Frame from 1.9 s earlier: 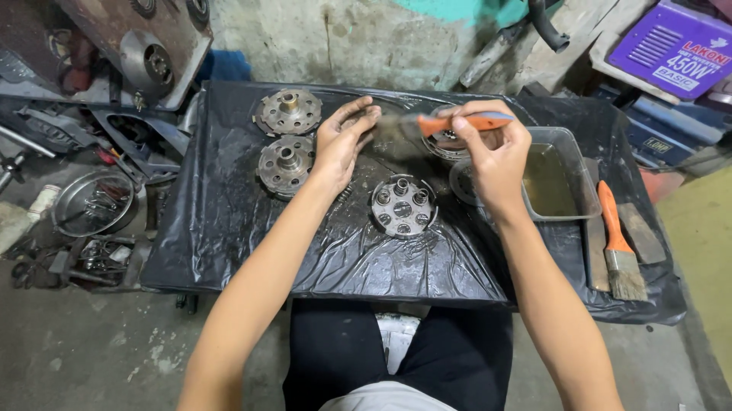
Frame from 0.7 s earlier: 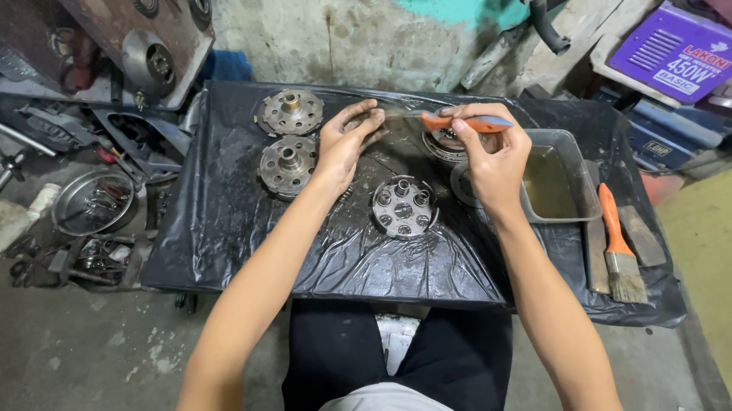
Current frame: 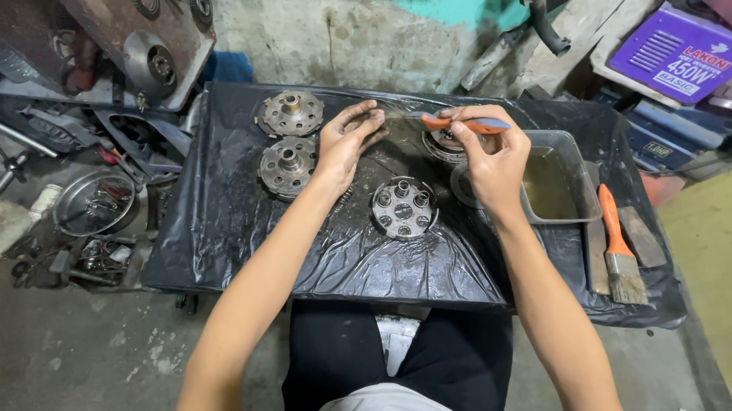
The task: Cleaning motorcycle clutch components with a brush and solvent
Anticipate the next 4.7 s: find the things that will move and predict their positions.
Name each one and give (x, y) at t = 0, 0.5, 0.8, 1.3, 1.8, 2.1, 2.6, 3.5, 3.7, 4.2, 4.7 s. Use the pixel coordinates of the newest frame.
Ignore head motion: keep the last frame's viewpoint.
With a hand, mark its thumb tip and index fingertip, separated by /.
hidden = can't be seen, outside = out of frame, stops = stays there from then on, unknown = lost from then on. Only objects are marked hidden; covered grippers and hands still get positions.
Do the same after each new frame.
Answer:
right hand: (450, 120)/(455, 120) (453, 119)/(458, 117) (463, 115)/(466, 113) (470, 113)/(472, 111) (461, 117)/(464, 114) (452, 122)/(457, 121) (444, 126)/(449, 124) (450, 122)/(455, 120) (445, 126)/(450, 125) (450, 121)/(455, 120) (452, 122)/(457, 121)

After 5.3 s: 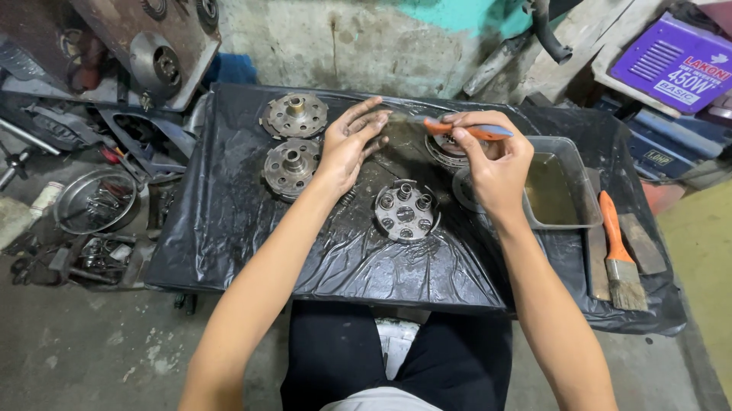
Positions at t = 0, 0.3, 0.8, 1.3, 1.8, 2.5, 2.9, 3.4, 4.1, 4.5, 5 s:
orange-handled paintbrush: (451, 128) (450, 127) (450, 128) (475, 122) (477, 123) (473, 127) (469, 127) (467, 129) (463, 131) stops
small metal coil spring: (381, 120) (380, 120) (381, 121) (390, 130) (400, 156) (391, 201) stops
left hand: (385, 120)/(378, 99) (385, 121)/(379, 100) (387, 120)/(381, 101) (385, 121)/(385, 108) (404, 156)/(407, 124) (390, 221)/(416, 200) (388, 222)/(417, 201) (393, 220)/(420, 191) (353, 189)/(358, 169) (365, 165)/(374, 145) (365, 160)/(375, 137)
right hand: (453, 126)/(458, 126) (456, 126)/(459, 125) (453, 128)/(458, 128) (487, 110)/(490, 114) (489, 112)/(489, 114) (483, 115)/(482, 117) (480, 116)/(480, 118) (479, 116)/(478, 118) (468, 120)/(468, 122) stops

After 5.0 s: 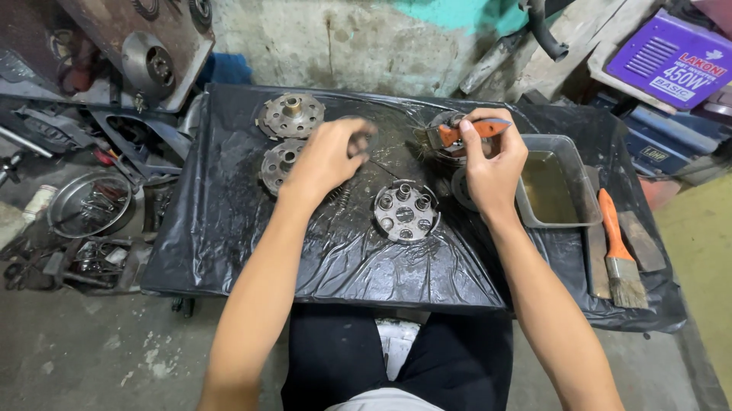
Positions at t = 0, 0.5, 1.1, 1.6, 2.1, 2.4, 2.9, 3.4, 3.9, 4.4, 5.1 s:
orange-handled paintbrush: (460, 132) (462, 130) (462, 129) (461, 124) (461, 123) (458, 126) (459, 125) (457, 123) (446, 129) stops
small metal coil spring: (361, 146) (394, 143) (393, 135) (390, 126) (390, 127) (386, 130) (389, 129) (389, 129) (380, 134) stops
left hand: (364, 161)/(374, 138) (401, 152)/(403, 114) (394, 132)/(387, 107) (391, 127)/(382, 104) (396, 123)/(389, 106) (391, 124)/(382, 100) (395, 124)/(383, 99) (395, 139)/(388, 94) (391, 143)/(394, 99) stops
right hand: (466, 121)/(466, 122) (480, 115)/(483, 114) (481, 114)/(484, 111) (480, 114)/(483, 112) (478, 113)/(483, 112) (478, 113)/(482, 112) (477, 114)/(481, 112) (473, 114)/(476, 113) (456, 122)/(462, 121) (449, 130)/(455, 127) (459, 122)/(464, 121)

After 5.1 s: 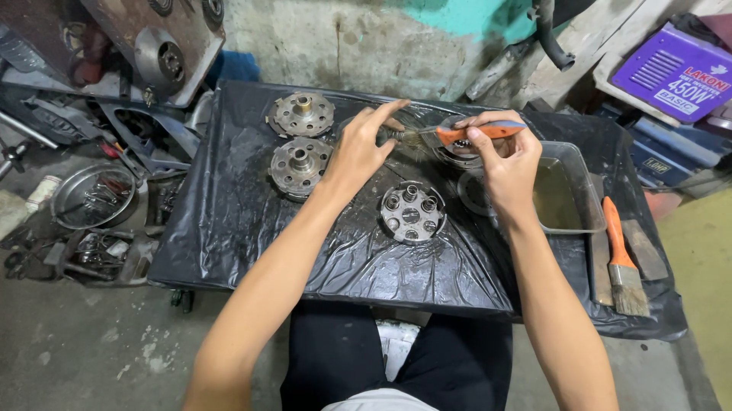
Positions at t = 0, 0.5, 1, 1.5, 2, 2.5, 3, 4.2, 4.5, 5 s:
orange-handled paintbrush: (459, 134) (454, 136) (478, 125) stops
small metal coil spring: (391, 136) (389, 138) (404, 125) (402, 131) (403, 127) (406, 130) (405, 127) (404, 124) (403, 119) (398, 121)
left hand: (396, 144)/(408, 101) (396, 145)/(407, 104) (411, 134)/(403, 94) (408, 142)/(407, 97) (404, 136)/(401, 91) (408, 142)/(403, 96) (410, 137)/(402, 92) (408, 133)/(401, 86) (405, 125)/(388, 86) (402, 125)/(394, 96)
right hand: (469, 125)/(475, 124) (462, 129)/(467, 126) (494, 114)/(499, 112) (488, 116)/(495, 114) (493, 114)/(498, 113) (503, 113)/(506, 112) (499, 114)/(504, 113) (497, 113)/(502, 112) stops

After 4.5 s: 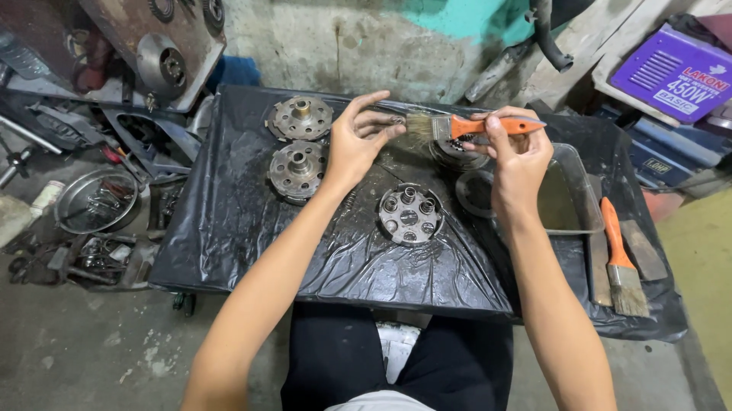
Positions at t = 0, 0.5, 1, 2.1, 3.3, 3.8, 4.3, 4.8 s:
left hand: (402, 128)/(384, 90) (398, 128)/(390, 99) (401, 125)/(394, 107) stops

